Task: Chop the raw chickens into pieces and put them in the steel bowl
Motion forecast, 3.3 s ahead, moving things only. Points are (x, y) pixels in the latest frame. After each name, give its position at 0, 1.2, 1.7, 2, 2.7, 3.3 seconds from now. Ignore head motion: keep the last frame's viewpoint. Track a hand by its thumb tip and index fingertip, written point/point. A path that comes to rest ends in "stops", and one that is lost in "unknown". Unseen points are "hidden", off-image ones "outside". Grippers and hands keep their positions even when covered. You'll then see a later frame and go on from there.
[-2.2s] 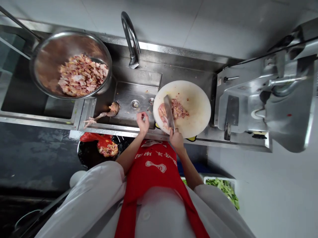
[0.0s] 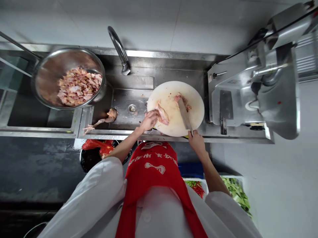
steel cleaver: (185, 114) (163, 107) (175, 99) (166, 108) (166, 88) (172, 86)
skin-on chicken piece: (161, 114) (157, 109) (162, 111) (156, 113) (154, 112) (157, 112)
left hand: (155, 120)/(159, 119) (158, 117)/(158, 118) (149, 117)/(148, 119) (148, 119)/(147, 122) (144, 118)/(143, 120) (154, 115)/(152, 114)
right hand: (188, 132)/(191, 133) (168, 124)/(170, 125) (178, 117)/(181, 117) (170, 122)/(173, 120) (166, 115)/(169, 115) (172, 116)/(175, 116)

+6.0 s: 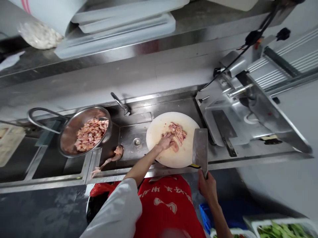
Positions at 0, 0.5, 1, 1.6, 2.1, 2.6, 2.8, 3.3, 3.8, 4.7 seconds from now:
steel cleaver: (201, 149) (190, 146) (175, 119) (171, 121) (160, 139) (157, 143) (161, 143) (204, 156) (191, 151) (206, 161)
skin-on chicken strip: (173, 144) (169, 141) (163, 147) (162, 148) (159, 149) (155, 154) (158, 153) (170, 148) (87, 126) hidden
left hand: (174, 142)/(174, 139) (165, 145)/(169, 144) (156, 156)/(159, 154) (155, 156)/(157, 155) (155, 157)/(157, 156) (152, 155)/(154, 153) (156, 154)/(158, 151) (175, 150)/(174, 152) (90, 122)/(85, 123) unknown
right hand: (199, 168)/(199, 175) (192, 167)/(192, 172) (179, 149)/(183, 150) (172, 150)/(176, 151) (167, 154)/(171, 156) (163, 159)/(166, 160) (168, 159)/(172, 161) (199, 174)/(200, 181) (190, 171)/(192, 179) (201, 183)/(200, 187)

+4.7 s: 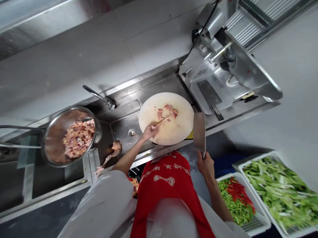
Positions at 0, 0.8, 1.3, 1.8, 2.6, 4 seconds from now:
steel cleaver: (199, 132) (166, 119) (170, 117) (171, 117) (154, 107) (148, 127)
raw chicken strip: hidden (138, 131) (134, 132) (152, 131) (151, 131) (150, 138)
right hand: (198, 152)/(198, 155) (174, 133)/(177, 133) (177, 131)/(181, 131) (178, 131)/(180, 131) (163, 130)/(166, 127) (160, 139)/(164, 138)

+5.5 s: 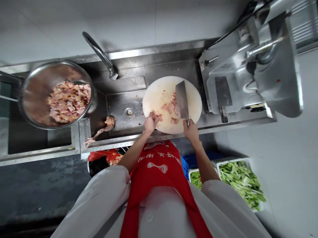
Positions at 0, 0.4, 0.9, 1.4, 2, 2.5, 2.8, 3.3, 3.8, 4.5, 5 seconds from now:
steel cleaver: (182, 101) (157, 96) (177, 93) (203, 119) (180, 104) (160, 97) (154, 107) (155, 97) (167, 89) (177, 101) (206, 121)
raw chicken strip: (157, 117) (157, 119) (168, 110) hidden hidden hidden hidden hidden hidden hidden hidden
raw chicken strip: hidden hidden hidden (168, 97) (155, 112) (153, 113) (151, 116) (154, 117) (152, 122) (164, 119) hidden
left hand: (161, 116)/(156, 115) (145, 118)/(145, 119) (169, 115)/(172, 115) (167, 96)/(164, 96) (153, 116)/(150, 115) (149, 117)/(147, 117) (150, 117)/(148, 116) (152, 123)/(154, 124) (143, 124)/(144, 123) (166, 120)/(167, 120) (179, 94)/(176, 93)
right hand: (184, 120)/(185, 123) (164, 123)/(166, 124) (180, 114)/(180, 116) (200, 140)/(199, 144) (185, 123)/(186, 125) (167, 114)/(169, 114) (162, 121)/(165, 123) (162, 122)/(165, 123) (168, 123)/(172, 123) (182, 119)/(183, 123) (204, 142)/(201, 147)

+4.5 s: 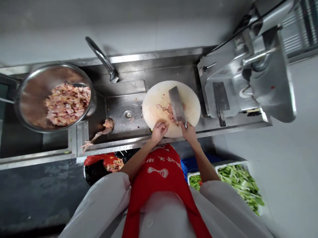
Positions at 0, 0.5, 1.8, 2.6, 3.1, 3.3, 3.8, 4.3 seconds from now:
steel cleaver: (177, 106) (205, 126) (157, 110) (173, 112) (161, 109) (164, 93) (160, 92) (152, 110)
raw chicken strip: hidden (177, 101) (148, 121) (159, 117) (156, 118) (155, 119) (154, 119) (152, 122)
left hand: (166, 124)/(167, 124) (179, 99)/(175, 98) (147, 122)/(144, 126) (157, 119)/(158, 117) (154, 123)/(155, 123) (149, 123)/(151, 123) (137, 125)/(138, 125) (154, 123)/(155, 121)
right hand: (181, 123)/(182, 127) (203, 146)/(201, 151) (163, 126)/(165, 128) (178, 128)/(180, 127) (166, 124)/(168, 124) (166, 122)/(168, 119) (166, 118)/(170, 118) (161, 126)/(164, 127)

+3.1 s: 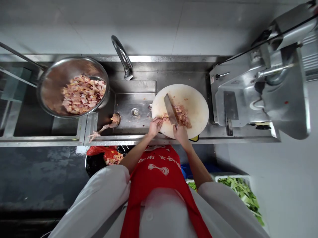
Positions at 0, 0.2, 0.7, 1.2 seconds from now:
steel cleaver: (170, 110) (176, 95) (173, 93) (161, 110)
left hand: (162, 122)/(163, 123) (157, 122)/(159, 122) (145, 122)/(147, 123) (162, 123)/(163, 121)
right hand: (174, 125)/(175, 125) (175, 123)/(177, 121) (176, 119)/(179, 119) (168, 126)/(170, 128)

